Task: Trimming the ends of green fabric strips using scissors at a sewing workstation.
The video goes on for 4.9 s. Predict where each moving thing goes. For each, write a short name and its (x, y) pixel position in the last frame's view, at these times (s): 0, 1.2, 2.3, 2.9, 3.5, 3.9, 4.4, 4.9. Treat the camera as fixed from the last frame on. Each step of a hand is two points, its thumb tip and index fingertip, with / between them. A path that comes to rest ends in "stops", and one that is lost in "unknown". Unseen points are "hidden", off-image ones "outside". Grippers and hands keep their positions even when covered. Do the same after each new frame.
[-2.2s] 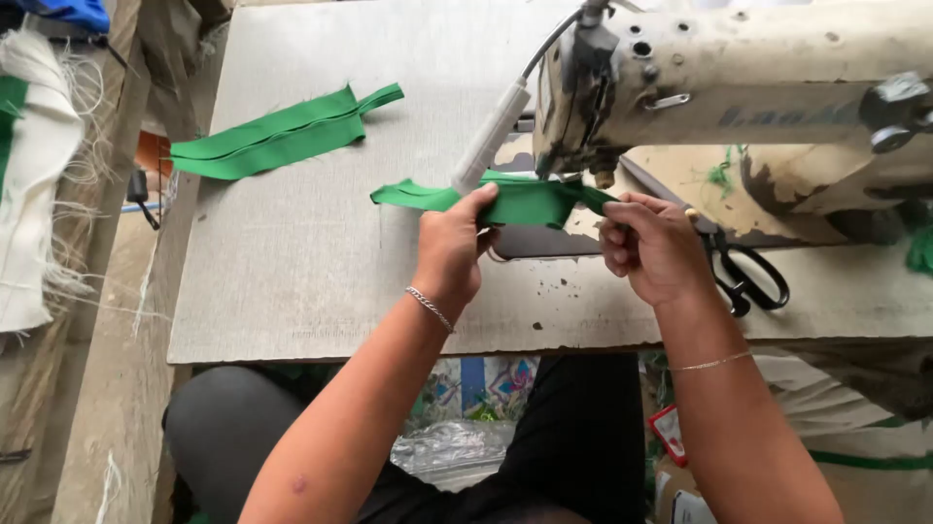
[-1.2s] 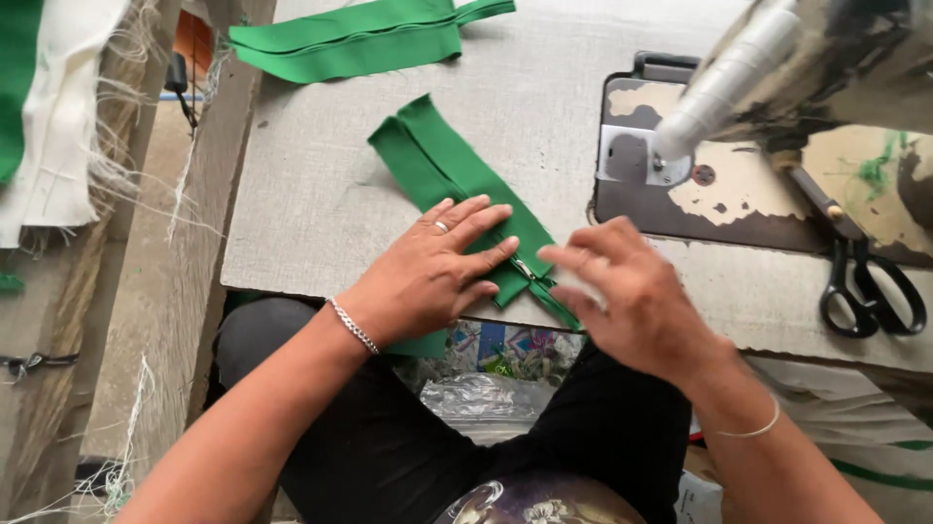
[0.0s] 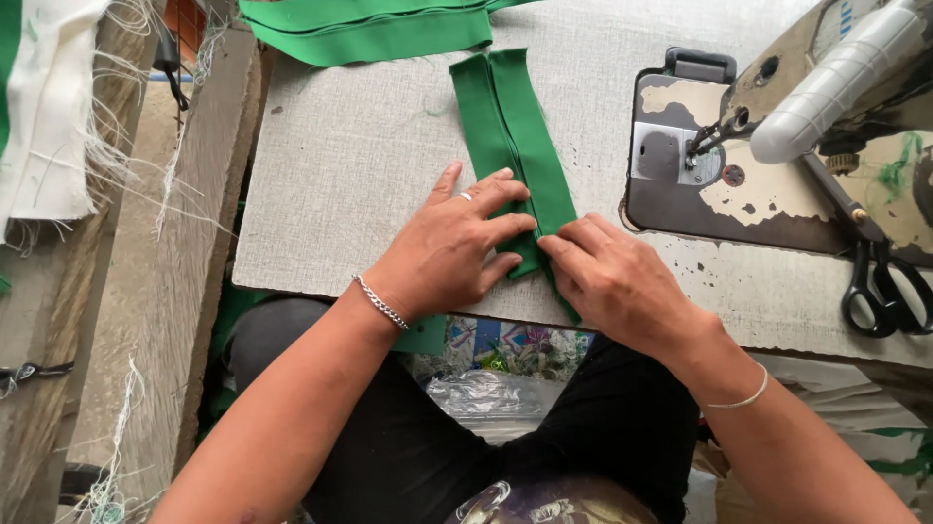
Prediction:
green fabric strip with zipper: (515, 160) (518, 174) (528, 141) stops
left hand: (515, 263)/(534, 222) (507, 253)/(533, 233) (534, 239)/(516, 251) (535, 284)/(540, 290) (542, 288)/(537, 305) (544, 275)/(545, 283) (537, 271)/(524, 283) (545, 270)/(546, 289)
right hand: (553, 253)/(547, 242) (553, 280)/(558, 288) (563, 275)/(568, 274) (576, 272)/(562, 263) (556, 254)/(543, 276) (535, 224)/(525, 242) (554, 220)/(541, 228) (539, 212)/(526, 235)

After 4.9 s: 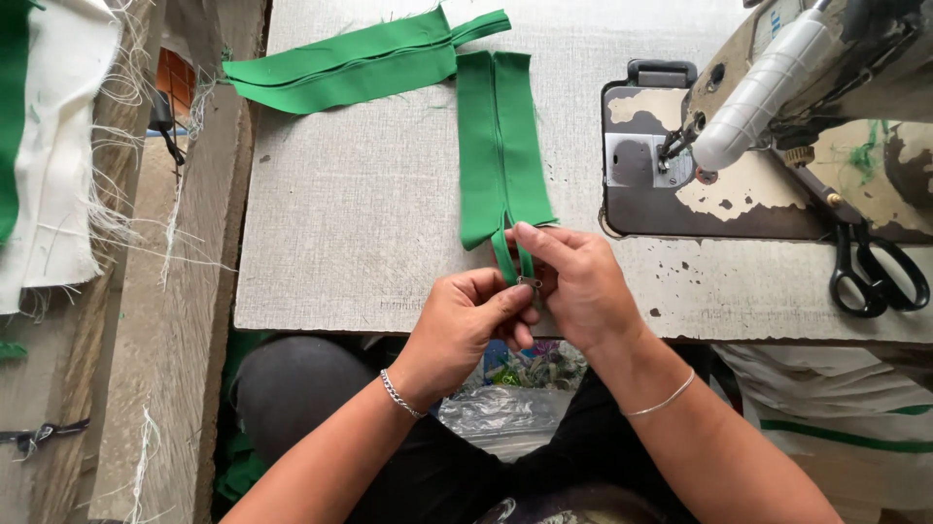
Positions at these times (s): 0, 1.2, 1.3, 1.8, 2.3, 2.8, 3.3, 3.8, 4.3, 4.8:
green fabric strip with zipper: (501, 163) (547, 152) (544, 148) (547, 150) (548, 157) (557, 155) (558, 164) (551, 223) stops
left hand: (530, 284)/(534, 302) (510, 299)/(522, 319) (509, 298)/(521, 317) (524, 286)/(535, 292) (528, 295)/(531, 326) (540, 295)/(537, 326) (540, 290)/(542, 323) (551, 359)/(544, 396) (553, 376)/(560, 369) (560, 373)/(565, 372)
right hand: (517, 230)/(508, 253) (537, 142)/(543, 141) (537, 144)/(540, 140) (537, 143)/(544, 141) (540, 154)/(545, 153) (536, 147)/(540, 151) (552, 285)/(547, 294) (551, 334)/(527, 296) (578, 357)/(569, 337) (573, 370)/(572, 365)

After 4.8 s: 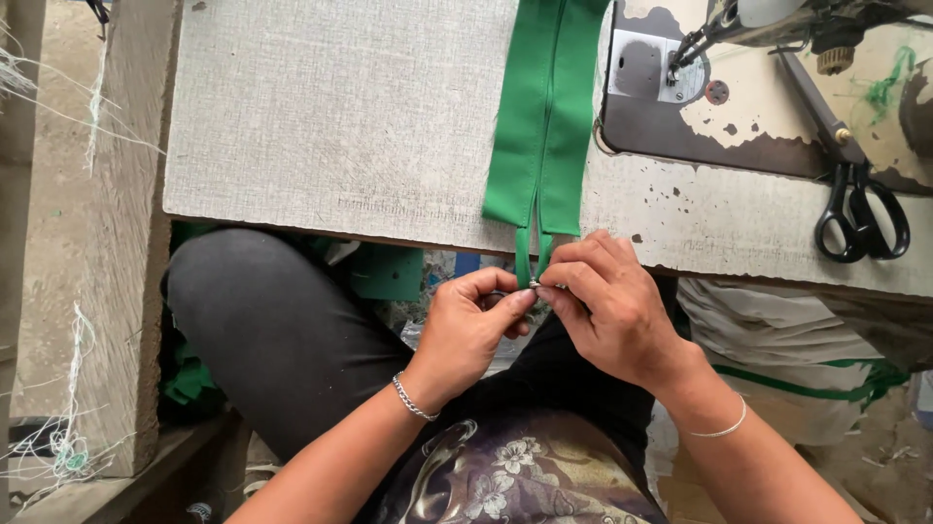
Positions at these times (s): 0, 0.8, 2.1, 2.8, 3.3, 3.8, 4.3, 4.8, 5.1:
green fabric strip with zipper: (544, 124) (545, 104) (532, 56) (530, 75) (557, 44) (563, 44) (564, 56) (525, 98) (514, 103)
left hand: (529, 293)/(534, 294) (534, 256)/(538, 273) (529, 200)/(521, 223) (534, 205)/(519, 224) (539, 199)/(544, 199) (535, 193)/(548, 203) (532, 219)/(545, 237) (488, 257)/(495, 280) (486, 260)/(492, 282)
right hand: (543, 287)/(544, 282) (548, 227)/(543, 243) (554, 163)/(539, 172) (555, 165)/(540, 170) (577, 166)/(562, 183) (556, 191)/(551, 177) (555, 195)/(542, 192) (496, 243)/(503, 242) (492, 244)/(500, 243)

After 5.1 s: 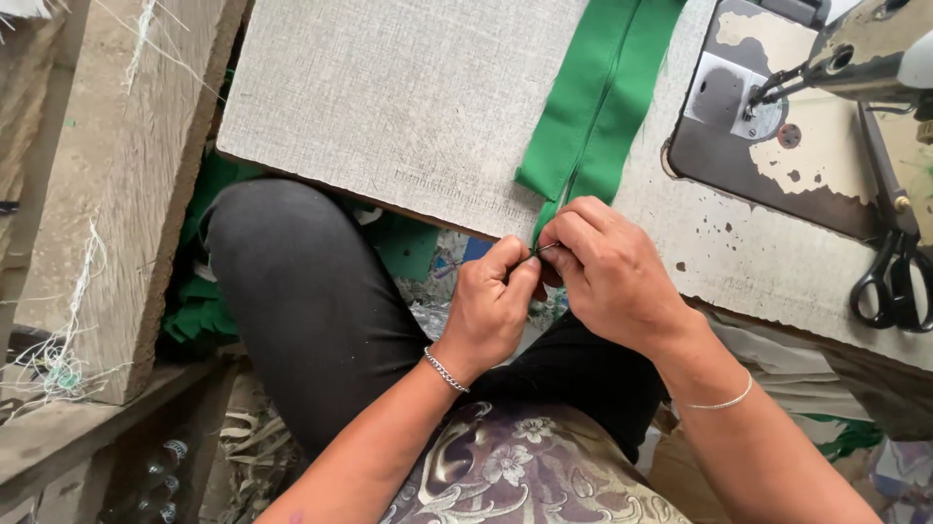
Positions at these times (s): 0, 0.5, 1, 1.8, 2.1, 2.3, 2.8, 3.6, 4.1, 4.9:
green fabric strip with zipper: (598, 109) (583, 115) (580, 119) (587, 102) (589, 102) (588, 104) (585, 118) (582, 127) (592, 125) (591, 119)
left hand: (533, 259)/(534, 282) (535, 262)/(531, 288) (536, 268)/(539, 266) (519, 275)/(525, 288) (517, 258)/(528, 280) (534, 249)/(533, 281) (527, 255)/(525, 304) (515, 284)/(526, 302) (522, 292)/(544, 299) (528, 293)/(546, 295)
right hand: (543, 245)/(551, 245) (542, 239)/(548, 244) (567, 261)/(544, 252) (554, 168)/(560, 104) (548, 175)/(561, 106) (536, 185)/(561, 106) (554, 159)/(566, 95) (594, 174)/(614, 128) (538, 295)/(533, 276) (544, 299)/(549, 278)

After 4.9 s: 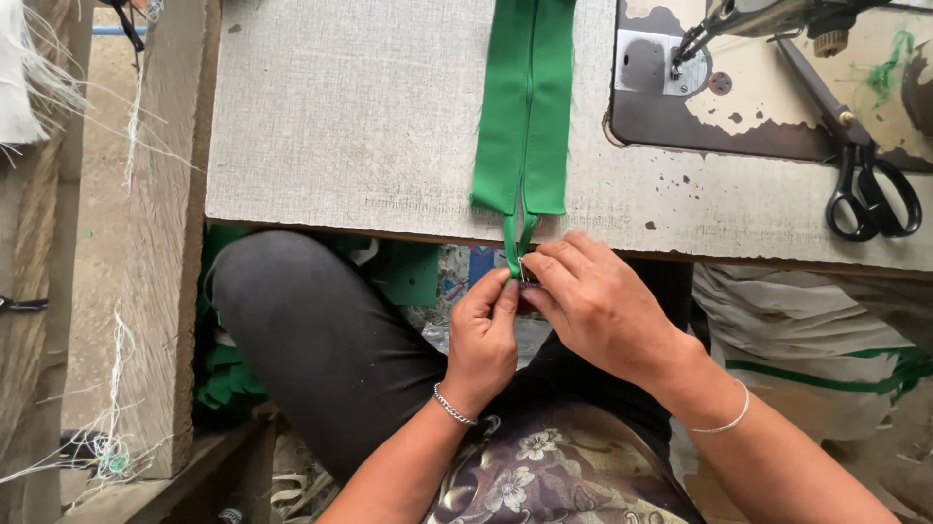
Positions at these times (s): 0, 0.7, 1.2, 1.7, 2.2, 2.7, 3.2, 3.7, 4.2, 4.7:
left hand: (512, 282)/(531, 281) (521, 278)/(530, 294) (508, 277)/(519, 290) (512, 284)/(523, 298) (507, 295)/(522, 280) (512, 280)/(516, 282) (517, 281)/(523, 289) stops
right hand: (524, 282)/(525, 262) (533, 263)/(549, 284) (535, 159)/(538, 182) (542, 143)/(539, 150) (576, 135)/(550, 121) (552, 149)/(547, 140) (554, 145)/(542, 143) (551, 139)/(544, 140) (550, 129)/(554, 140) (550, 132)/(554, 141)

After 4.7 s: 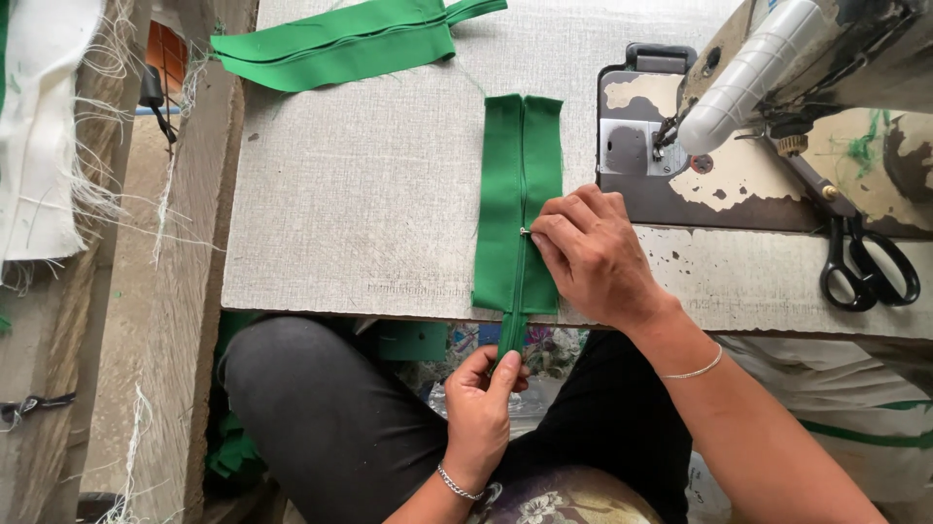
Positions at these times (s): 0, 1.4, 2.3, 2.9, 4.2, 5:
green fabric strip with zipper: (520, 215) (536, 173) (546, 128) (542, 117) (535, 114) (529, 193)
left hand: (514, 354)/(522, 369) (534, 178)/(557, 142) (549, 247)/(521, 276) (560, 230)/(566, 226) (556, 235)/(550, 245) (525, 310)/(519, 318)
right hand: (536, 228)/(541, 236) (544, 285)/(536, 287) (561, 259)/(553, 257) (566, 238)/(556, 247) (567, 241)/(565, 272) (535, 335)/(529, 328)

